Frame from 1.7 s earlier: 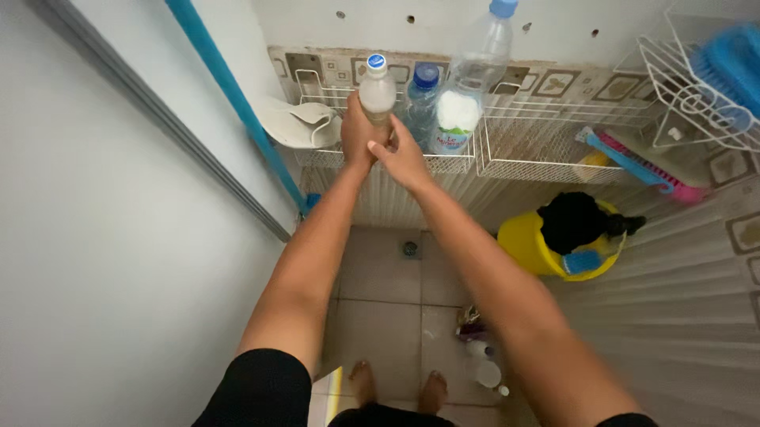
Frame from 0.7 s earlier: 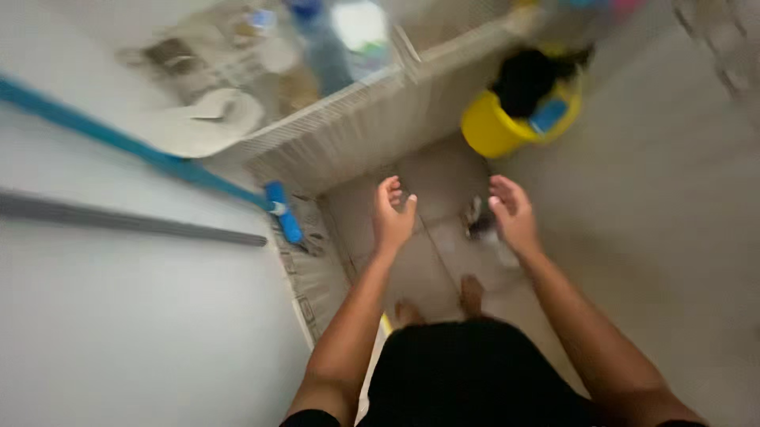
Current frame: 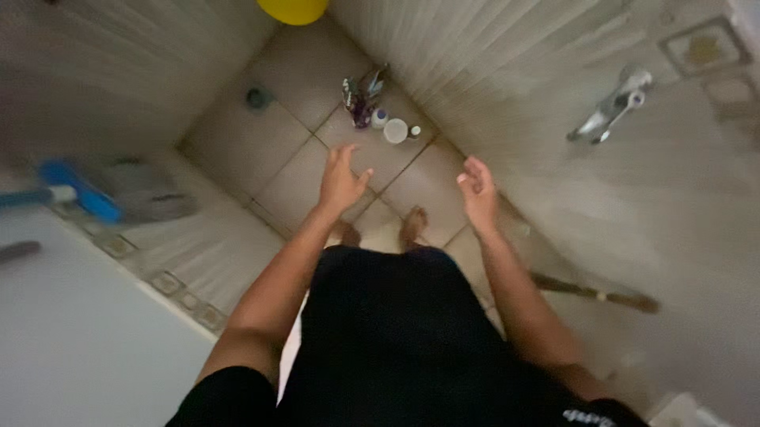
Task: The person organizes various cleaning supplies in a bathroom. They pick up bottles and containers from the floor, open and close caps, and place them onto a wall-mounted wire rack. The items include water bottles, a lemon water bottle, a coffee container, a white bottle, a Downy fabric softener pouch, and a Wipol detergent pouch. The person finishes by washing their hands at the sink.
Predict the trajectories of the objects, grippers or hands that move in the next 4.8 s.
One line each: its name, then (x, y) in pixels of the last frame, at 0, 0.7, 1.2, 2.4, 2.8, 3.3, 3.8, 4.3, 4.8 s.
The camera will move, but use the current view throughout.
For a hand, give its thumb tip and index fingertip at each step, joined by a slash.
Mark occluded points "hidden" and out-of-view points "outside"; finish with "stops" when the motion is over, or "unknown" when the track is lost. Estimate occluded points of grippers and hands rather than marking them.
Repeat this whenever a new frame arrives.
clear coffee container with white lid and black label: (395, 130) (395, 130) (383, 135) (206, 275) (125, 326) outside outside outside outside
left hand: (370, 171)/(356, 144) (389, 137)/(393, 121) (379, 148)/(385, 123) (97, 284)/(60, 182) outside outside outside outside outside
right hand: (461, 177)/(471, 158) (397, 148)/(403, 142) (392, 161)/(400, 147) (240, 303)/(177, 186) (162, 320)/(92, 248) outside outside outside outside

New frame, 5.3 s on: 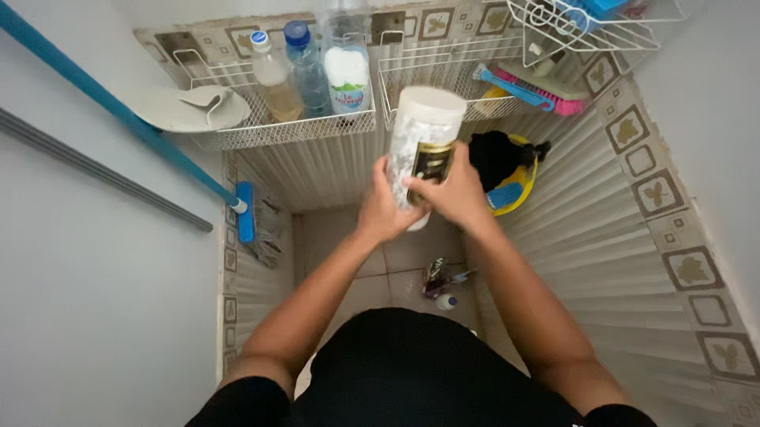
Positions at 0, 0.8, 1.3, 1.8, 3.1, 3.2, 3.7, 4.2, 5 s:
clear coffee container with white lid and black label: (422, 154) (433, 59) (426, 70) (442, 61) stops
bottle of white contents with dark blue cap: (445, 302) (445, 302) (445, 302) (445, 302) (445, 302) (445, 302) (445, 302) (445, 302) (434, 359)
left hand: (429, 206)/(385, 154) (425, 88)/(395, 33) (427, 94)/(396, 54) (422, 136)/(400, 95) outside/(514, 406) outside/(518, 416) (490, 398)/(496, 386) (468, 332)/(474, 329) (487, 344)/(490, 335)
right hand: (407, 182)/(446, 144) (419, 74)/(449, 19) (412, 88)/(440, 39) (427, 125)/(452, 96) outside outside outside (467, 351)/(474, 350) (454, 339)/(468, 336)

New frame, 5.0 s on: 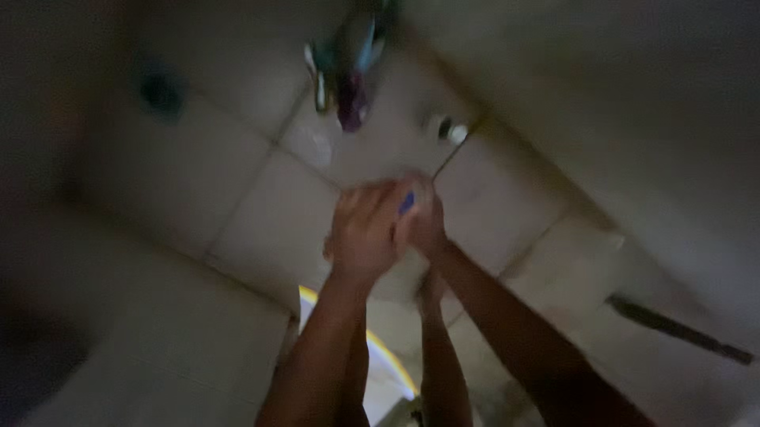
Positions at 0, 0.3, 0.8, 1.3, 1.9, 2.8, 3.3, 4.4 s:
bottle of white contents with dark blue cap: (408, 211) (420, 254) hidden hidden hidden hidden hidden hidden
right hand: (384, 207)/(401, 173) (381, 410)/(428, 302) unknown

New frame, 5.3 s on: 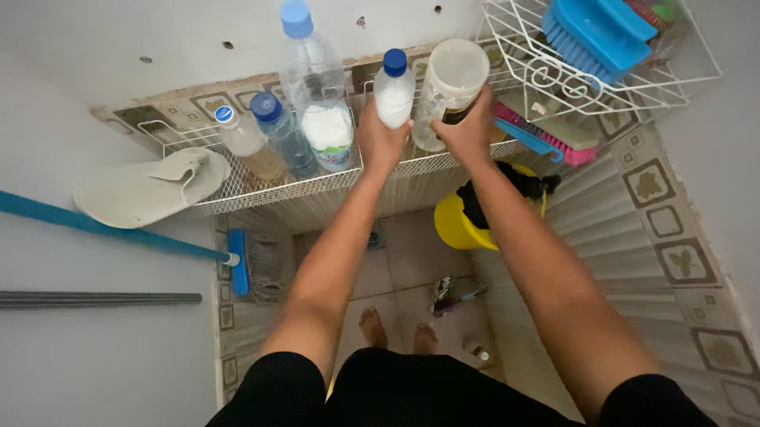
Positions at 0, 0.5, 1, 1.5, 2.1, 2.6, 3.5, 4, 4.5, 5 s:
clear coffee container with white lid and black label: (449, 95) (442, 97) (418, 112) stops
bottle of white contents with dark blue cap: (393, 95) (396, 101) (376, 118) stops
lemon water bottle with yellow label: (475, 350) (475, 350) (475, 350) (475, 350) (475, 350) (475, 350) (475, 350) (475, 350) (409, 412) (419, 376)
left hand: (411, 121)/(384, 98) (409, 127)/(377, 95) (403, 165)/(373, 132) (306, 278)/(288, 260) (261, 374)/(246, 346) outside outside/(449, 417) (423, 384)/(432, 374) (405, 405)/(419, 389) outside/(422, 407)
right hand: (432, 118)/(478, 77) (430, 122)/(474, 81) (426, 144)/(479, 107) (376, 269)/(387, 233) (333, 380)/(351, 337) outside outside (429, 406)/(442, 403) (414, 417)/(424, 410) outside/(449, 409)

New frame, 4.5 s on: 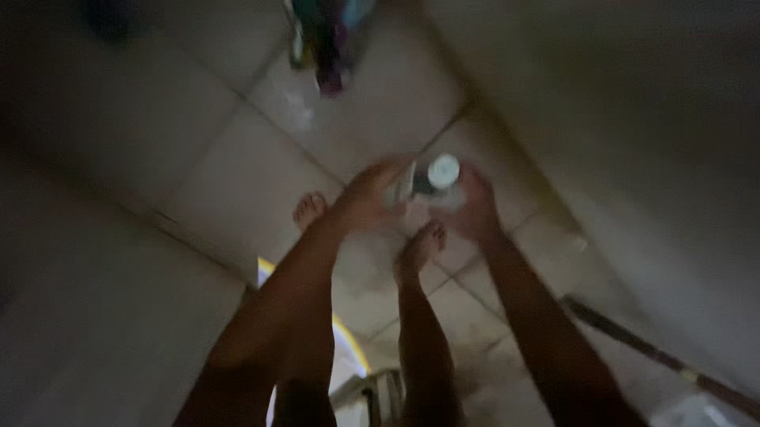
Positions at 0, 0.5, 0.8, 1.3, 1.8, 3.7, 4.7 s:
lemon water bottle with yellow label: (430, 181) outside hidden hidden hidden hidden hidden

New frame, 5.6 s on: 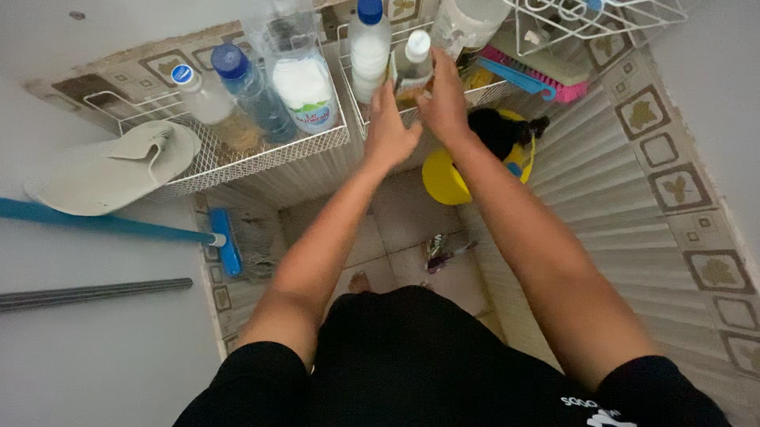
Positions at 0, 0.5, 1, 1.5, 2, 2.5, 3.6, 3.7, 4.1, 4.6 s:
lemon water bottle with yellow label: (412, 71) (409, 64) (414, 67) (478, 30) outside hidden hidden hidden hidden hidden
left hand: (418, 122)/(386, 74) (417, 130)/(390, 84) (417, 126)/(389, 83) (460, 78)/(439, 19) unknown
right hand: (416, 92)/(432, 44) (418, 92)/(430, 62) (412, 84)/(437, 39) (472, 69)/outside unknown

